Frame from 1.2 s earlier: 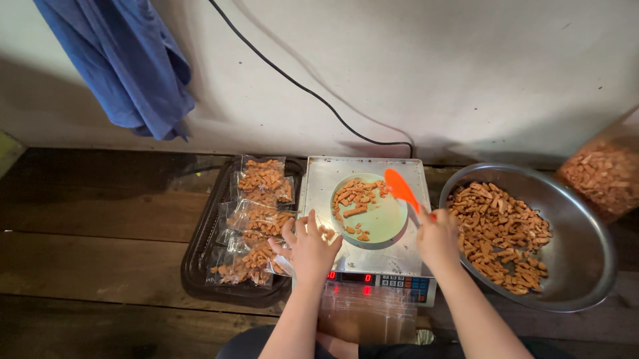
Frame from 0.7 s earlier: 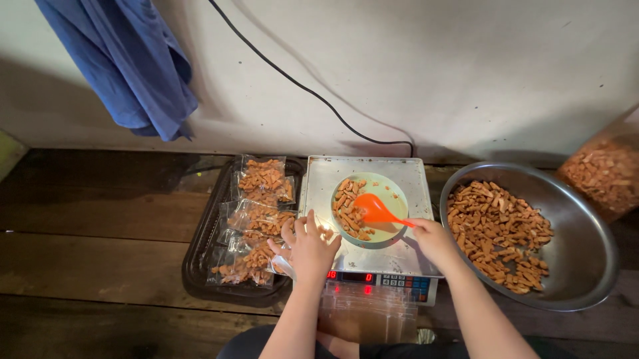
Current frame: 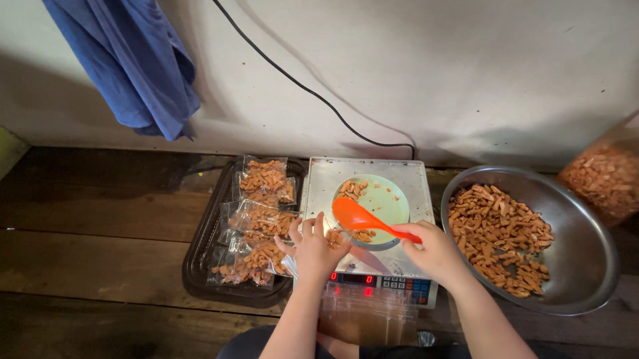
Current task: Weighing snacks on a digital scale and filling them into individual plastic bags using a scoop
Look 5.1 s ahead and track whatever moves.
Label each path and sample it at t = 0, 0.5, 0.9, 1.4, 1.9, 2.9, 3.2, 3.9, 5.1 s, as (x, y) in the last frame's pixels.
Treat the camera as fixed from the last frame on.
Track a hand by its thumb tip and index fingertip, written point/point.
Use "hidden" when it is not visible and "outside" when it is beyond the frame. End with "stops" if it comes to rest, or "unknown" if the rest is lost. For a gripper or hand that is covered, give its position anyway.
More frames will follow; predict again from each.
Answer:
orange plastic scoop: (361, 217) (378, 218) (406, 200) (371, 221) (378, 203) (366, 206) (369, 204) (357, 202) (377, 207)
left hand: (347, 243)/(320, 217) (341, 238)/(312, 216) (341, 241)/(311, 216) (341, 240)/(311, 216) (351, 243)/(320, 218) (349, 238)/(317, 209) (348, 237)/(316, 209) (346, 230)/(306, 205) (335, 224)/(304, 205)
right hand: (404, 241)/(394, 227) (411, 237)/(403, 229) (431, 226)/(428, 216) (407, 235)/(398, 228) (418, 230)/(412, 220) (410, 232)/(402, 220) (413, 228)/(404, 218) (403, 231)/(396, 218) (403, 227)/(398, 219)

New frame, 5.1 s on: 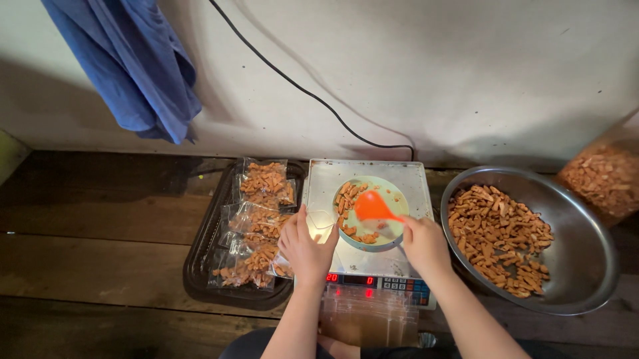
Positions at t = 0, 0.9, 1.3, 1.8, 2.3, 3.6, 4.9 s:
orange plastic scoop: (376, 208) (370, 193) (334, 180) (325, 227) (327, 257) (391, 213) (374, 222)
clear plastic snack bag: (304, 244) (283, 238) (270, 249) (269, 262) (272, 262) (317, 255) (316, 260)
left hand: (335, 226)/(304, 208) (313, 220)/(279, 204) (297, 229)/(261, 216) (301, 254)/(277, 240) (304, 255)/(280, 237) (341, 239)/(311, 210) (342, 239)/(311, 212)
right hand: (402, 229)/(398, 221) (400, 206)/(393, 199) (355, 205)/(347, 193) (355, 246)/(346, 236) (367, 272)/(356, 261) (426, 233)/(421, 224) (412, 240)/(403, 233)

